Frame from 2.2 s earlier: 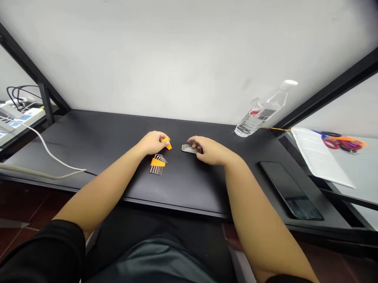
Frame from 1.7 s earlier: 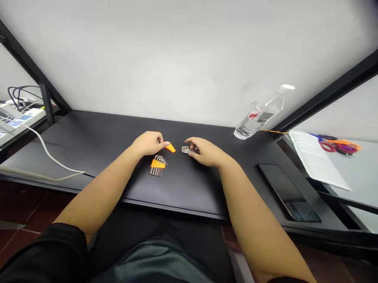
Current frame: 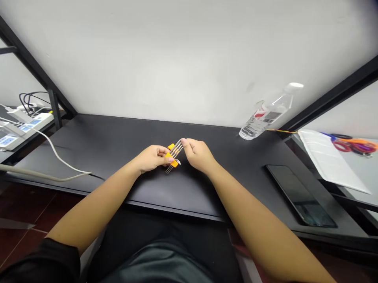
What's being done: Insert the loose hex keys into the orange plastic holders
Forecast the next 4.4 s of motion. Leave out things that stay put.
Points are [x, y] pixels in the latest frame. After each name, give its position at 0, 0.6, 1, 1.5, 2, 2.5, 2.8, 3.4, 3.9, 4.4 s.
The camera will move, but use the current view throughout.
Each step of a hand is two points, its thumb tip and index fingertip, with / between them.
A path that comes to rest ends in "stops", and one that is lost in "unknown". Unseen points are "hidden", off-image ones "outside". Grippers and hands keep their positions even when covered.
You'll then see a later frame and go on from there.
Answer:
orange plastic hex key holder: [171, 160] [162, 152] [161, 150] [162, 152] [166, 153] [169, 162] [165, 158] [165, 156] [161, 154] [155, 149]
bunch of large silver hex keys: [175, 154] [176, 172] [176, 171] [172, 168] [177, 171] [177, 171] [177, 171] [177, 171] [170, 169] [168, 169]
bunch of small silver hex keys: [174, 164] [162, 159] [160, 157] [161, 159] [167, 159] [184, 148] [193, 174] [191, 174] [175, 168] [172, 166]
left hand: [176, 161]/[174, 160] [167, 151]/[166, 150] [166, 149]/[164, 148] [166, 152]/[165, 151] [170, 154]/[168, 152] [173, 163]/[171, 162] [169, 157]/[168, 156] [168, 156]/[166, 155] [165, 154]/[164, 153] [157, 148]/[153, 145]
right hand: [182, 138]/[186, 151] [173, 159]/[183, 168] [168, 169]/[185, 173] [174, 171]/[178, 168] [172, 154]/[175, 160] [191, 143]/[194, 150] [194, 166]/[202, 170] [185, 164]/[196, 171] [173, 175]/[176, 169] [174, 172]/[171, 169]

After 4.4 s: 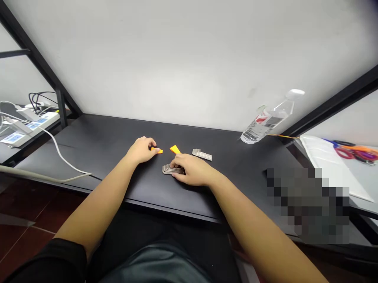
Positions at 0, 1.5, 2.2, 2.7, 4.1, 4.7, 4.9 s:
orange plastic hex key holder: [175, 149] [175, 148] [183, 145] stops
left hand: [159, 149]/[155, 147] [172, 150]/[173, 148] [179, 147]/[183, 144] [179, 147]/[183, 144] [182, 148]/[182, 145] stops
right hand: [176, 174]/[172, 170] [202, 155]/[204, 155] [196, 139]/[195, 137] [197, 140]/[194, 139] [193, 143]/[190, 143] [193, 145]/[188, 145] [195, 148]/[197, 145]

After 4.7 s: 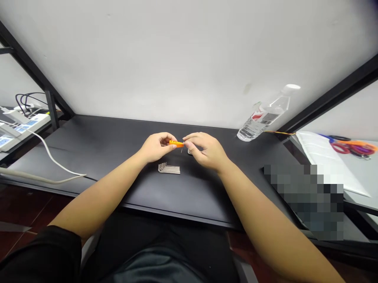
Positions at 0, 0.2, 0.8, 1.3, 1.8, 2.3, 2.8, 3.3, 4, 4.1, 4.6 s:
tiny silver hex key: hidden hidden hidden [197, 153] [187, 143] [184, 144] [184, 144] [182, 148] [182, 150] [182, 150] hidden
thin silver hex key: hidden hidden hidden hidden hidden hidden hidden hidden hidden [198, 157] [194, 143]
right hand: [188, 144]/[183, 144] [191, 147]/[192, 144] [198, 158]/[202, 154] [200, 157]/[200, 156] [190, 141]/[192, 136] [187, 143]/[191, 140] [189, 142]/[192, 139] [198, 138]/[202, 141] [196, 161]/[201, 156] [197, 161]/[200, 158] [195, 139]/[198, 139]

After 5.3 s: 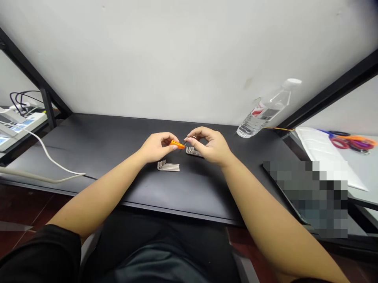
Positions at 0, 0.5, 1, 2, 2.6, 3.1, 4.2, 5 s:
orange plastic hex key holder: [178, 145] [176, 143] [174, 138] [175, 138] [175, 140] [176, 142] stops
thin silver hex key: [185, 141] [182, 139] [181, 132] [180, 138] [180, 143] [181, 144] hidden hidden
small silver hex key: hidden hidden hidden hidden hidden [195, 149] [183, 142] [182, 145]
left hand: [179, 147]/[178, 144] [177, 144]/[176, 141] [176, 139]/[174, 136] [176, 139]/[174, 136] [177, 142]/[174, 139] [177, 144]/[175, 141] stops
right hand: [188, 139]/[188, 139] [189, 139]/[183, 134] [187, 143]/[180, 131] [185, 145]/[181, 126] [194, 157]/[201, 153] [193, 151]/[200, 152] [188, 137]/[182, 137] [186, 145]/[188, 152]

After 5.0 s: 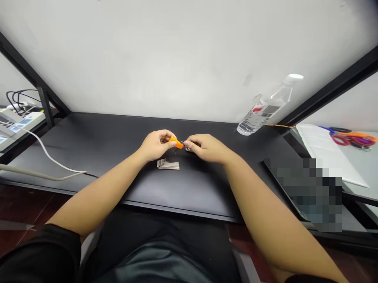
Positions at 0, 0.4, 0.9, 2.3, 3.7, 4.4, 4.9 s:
medium silver hex key: hidden [195, 151] [197, 139] [179, 144] hidden hidden hidden
medium silver hex key: hidden hidden hidden [195, 151] [189, 134] [185, 136] [180, 141]
right hand: [185, 143]/[188, 150] [192, 155]/[197, 152] [195, 132]/[196, 133] [193, 157]/[197, 152] [189, 135]/[191, 132] [187, 134]/[186, 132] [182, 138]/[181, 142]

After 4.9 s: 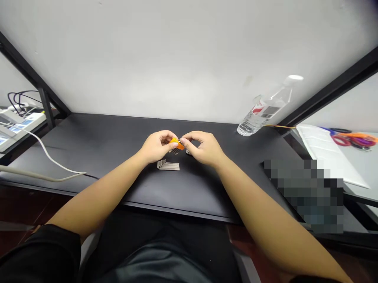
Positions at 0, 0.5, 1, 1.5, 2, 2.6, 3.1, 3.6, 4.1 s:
large silver hex key: [193, 153] [191, 153] [191, 137] [187, 137] [186, 137] [177, 138] [177, 141] [177, 141] hidden
largest silver hex key: [192, 156] [192, 156] [192, 156] [192, 156] [192, 156] [192, 156] [186, 153] [190, 150] [187, 134]
right hand: [182, 139]/[181, 142] [191, 159]/[198, 157] [196, 142]/[198, 143] [189, 137]/[188, 133] [187, 137]/[188, 135] [183, 143]/[175, 129] [189, 153]/[189, 151] [194, 155]/[196, 157] [189, 135]/[189, 130]

